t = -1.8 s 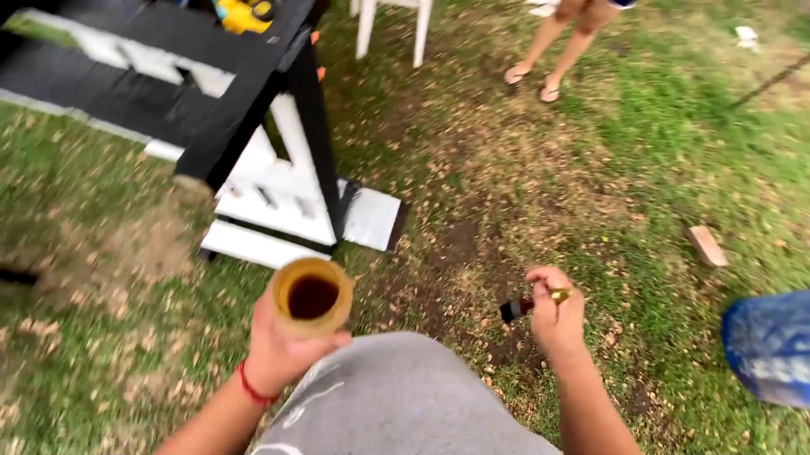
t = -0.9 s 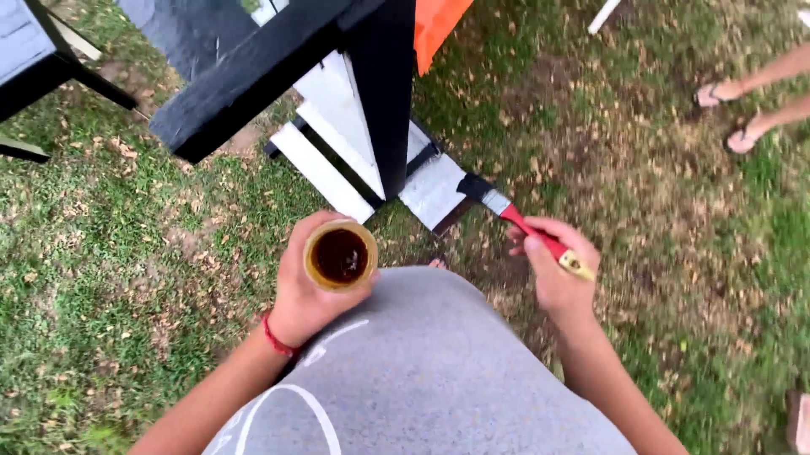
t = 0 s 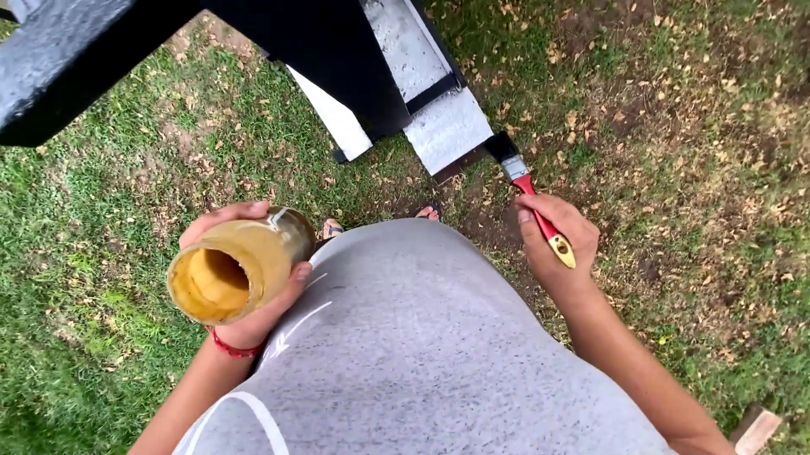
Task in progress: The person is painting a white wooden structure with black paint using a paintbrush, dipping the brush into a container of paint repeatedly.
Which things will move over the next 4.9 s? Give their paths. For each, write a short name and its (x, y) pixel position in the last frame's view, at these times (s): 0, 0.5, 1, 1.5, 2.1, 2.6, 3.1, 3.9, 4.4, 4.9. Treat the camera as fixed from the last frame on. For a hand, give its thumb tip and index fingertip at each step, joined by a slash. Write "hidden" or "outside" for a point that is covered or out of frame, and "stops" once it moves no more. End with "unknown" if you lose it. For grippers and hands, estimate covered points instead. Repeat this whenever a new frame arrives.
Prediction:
glass jar of dark paint: (240, 264) (253, 258) (163, 268) (113, 273) (304, 213) (457, 168) (470, 160) (356, 222) (285, 233) (281, 238)
red-handled paintbrush: (532, 197) (530, 196) (454, 208) (428, 274) (598, 288) (653, 178) (656, 204) (610, 137) (543, 177) (571, 343)
left hand: (320, 267)/(239, 214) (325, 265)/(236, 215) (217, 282)/(141, 228) (168, 302)/(102, 227) (354, 239)/(294, 161) (490, 199)/(433, 112) (508, 190)/(440, 112) (404, 235)/(342, 183) (327, 251)/(268, 196) (308, 237)/(235, 189)
right hand: (516, 212)/(515, 202) (524, 201)/(517, 199) (462, 217)/(446, 197) (420, 275)/(409, 263) (584, 285)/(586, 290) (638, 178)/(636, 172) (654, 200)/(642, 204) (607, 148)/(602, 143) (543, 181)/(546, 168) (690, 423)/(675, 388)

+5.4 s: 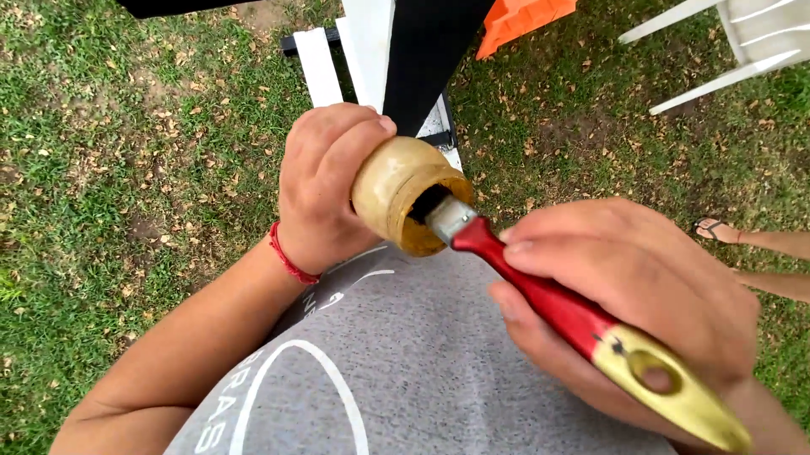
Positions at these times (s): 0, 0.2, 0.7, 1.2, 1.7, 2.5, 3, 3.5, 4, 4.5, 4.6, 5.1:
glass jar of dark paint: (405, 192) (407, 194) (415, 201) (415, 195) (415, 174) (348, 175) (294, 199) (282, 220) (265, 220) (275, 216) (278, 213) (282, 211)
red-handled paintbrush: (544, 293) (532, 282) (524, 283) (591, 206) (560, 187) (499, 92) (459, 90) (445, 86) (452, 83) (433, 72) (431, 73) (464, 65)
left hand: (415, 181)/(387, 130) (416, 189)/(388, 133) (402, 176)/(397, 139) (425, 180)/(395, 133) (435, 176)/(397, 120) (384, 193)/(332, 136) (334, 207)/(279, 162) (325, 231)/(264, 181) (304, 230)/(243, 181) (315, 227)/(257, 176) (318, 228)/(260, 172) (320, 225)/(263, 170)
right hand: (488, 279)/(511, 256) (477, 268)/(490, 243) (467, 276)/(474, 246) (539, 205)/(539, 201) (588, 158)/(578, 172) (489, 140)/(488, 111) (449, 118)/(447, 106) (439, 119)/(431, 103) (444, 125)/(434, 101) (422, 108)/(413, 86) (421, 96)/(415, 84) (452, 90)/(443, 72)

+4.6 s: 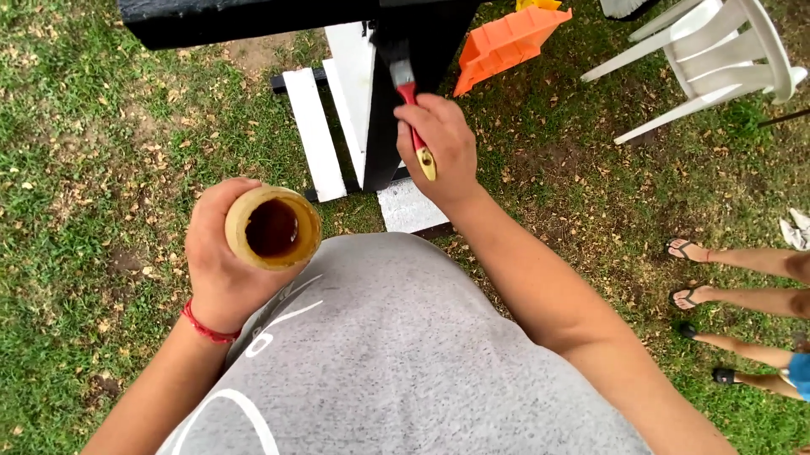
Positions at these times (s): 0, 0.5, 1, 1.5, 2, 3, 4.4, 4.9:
glass jar of dark paint: (272, 227) (276, 225) (277, 228) (279, 230) (285, 233) (282, 235) (275, 239) (273, 246)
red-handled paintbrush: (410, 104) (438, 96) (391, 108) (481, 71) (473, 72) (476, 66) (465, 79) (439, 113)
left hand: (309, 242)/(257, 188) (310, 239)/(260, 186) (315, 241)/(261, 189) (318, 243)/(268, 190) (325, 247)/(277, 194) (321, 244)/(271, 195) (318, 249)/(264, 201) (316, 253)/(260, 209)
right hand: (401, 123)/(396, 113) (428, 117)/(420, 102) (385, 137)/(376, 118) (471, 94)/(468, 81) (466, 89)/(464, 84) (466, 82)/(462, 73) (473, 91)/(451, 101) (446, 118)/(434, 130)

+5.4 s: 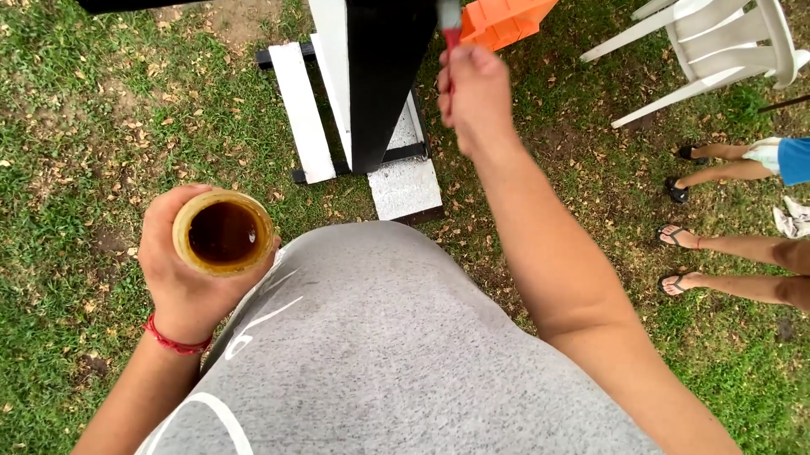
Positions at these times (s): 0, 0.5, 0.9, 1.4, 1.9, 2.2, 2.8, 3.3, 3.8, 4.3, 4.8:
glass jar of dark paint: (224, 233) (218, 241) (215, 259) (211, 256) (205, 254) (189, 259) (198, 268) (185, 273) (179, 266) (182, 255) (187, 255)
red-handled paintbrush: (452, 40) (430, 71) (422, 125) (440, 52) (423, 58) (393, 85) (424, 35) (380, 61) (386, 136) (410, 45) (383, 116)
left hand: (274, 238)/(208, 193) (271, 250)/(200, 201) (270, 263)/(197, 222) (266, 263)/(194, 219) (258, 259)/(188, 215) (243, 263)/(173, 223) (247, 275)/(180, 233) (235, 277)/(162, 237) (227, 271)/(157, 229) (230, 264)/(164, 220) (232, 265)/(167, 218)
right hand: (455, 52)/(439, 61) (435, 73)/(423, 91) (424, 126)/(419, 140) (445, 60)/(430, 73) (426, 60)/(410, 89) (400, 84)/(388, 104) (428, 47)/(412, 64) (388, 62)/(372, 81) (394, 151)/(380, 156) (411, 62)/(386, 63) (380, 123)/(375, 129)

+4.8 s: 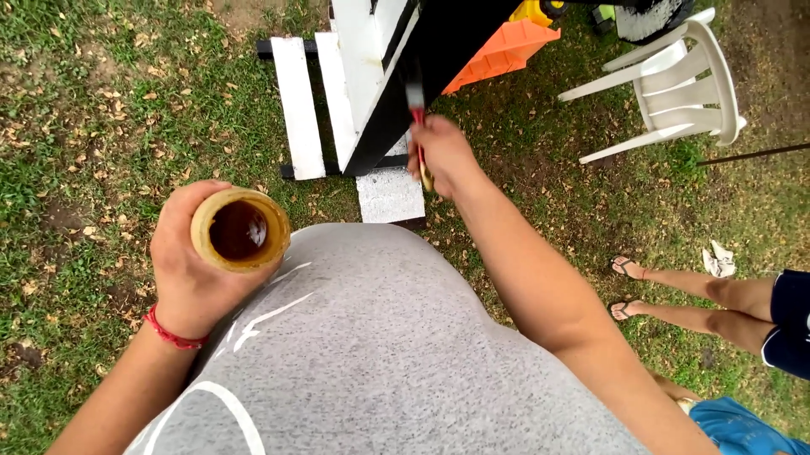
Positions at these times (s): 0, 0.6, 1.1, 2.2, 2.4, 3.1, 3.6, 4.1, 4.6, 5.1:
glass jar of dark paint: (239, 230) (244, 228) (244, 228) (251, 213) (255, 214) (262, 226) (255, 229) (264, 224) (261, 225) (276, 222)
red-handled paintbrush: (419, 121) (495, 47) (405, 116) (404, 128) (409, 151) (430, 94) (421, 152) (490, 100) (431, 139) (580, 34)
left hand: (280, 245)/(227, 190) (284, 243)/(231, 187) (285, 240)/(235, 188) (292, 230)/(244, 174) (295, 230)/(249, 174) (304, 240)/(255, 185) (301, 243)/(245, 190) (309, 240)/(254, 183) (306, 243)/(254, 187) (319, 239)/(269, 184)
right hand: (415, 128)/(409, 132) (496, 54)/(469, 62) (406, 110)/(393, 130) (409, 132)/(397, 148) (408, 158)/(401, 165) (427, 93)/(414, 103) (423, 153)/(411, 161) (488, 107)/(468, 116) (432, 140)/(422, 149) (586, 25)/(554, 33)

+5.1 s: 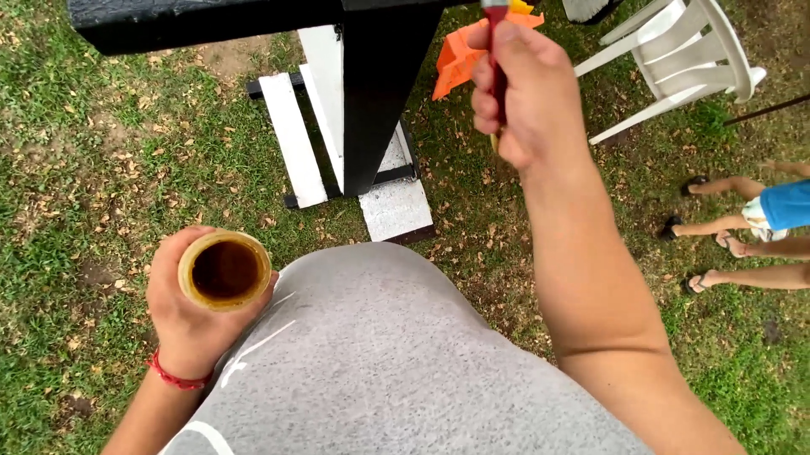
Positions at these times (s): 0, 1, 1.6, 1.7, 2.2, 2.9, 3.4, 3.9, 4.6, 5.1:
glass jar of dark paint: (225, 269) (217, 278) (201, 277) (203, 274) (186, 285) (183, 294) (192, 282) (170, 286) (154, 286) (137, 292)
red-handled paintbrush: (496, 38) (441, 80) (378, 110) (386, 105) (371, 119) (371, 132) (414, 132) (371, 132) (397, 153) (342, 169)
left hand: (273, 278)/(213, 234) (264, 287)/(203, 244) (246, 284)/(184, 243) (248, 283)/(187, 239) (231, 293)/(168, 252) (231, 301)/(167, 261) (236, 295)/(177, 248) (219, 294)/(156, 252) (204, 298)/(144, 250) (193, 303)/(123, 257)
right hand: (499, 28)/(469, 41) (442, 87)/(419, 102) (380, 109)/(367, 120) (388, 103)/(375, 117) (370, 122)/(358, 132) (374, 132)/(362, 143) (412, 141)/(396, 137) (364, 137)/(366, 132) (391, 159)/(383, 161) (343, 177)/(339, 181)

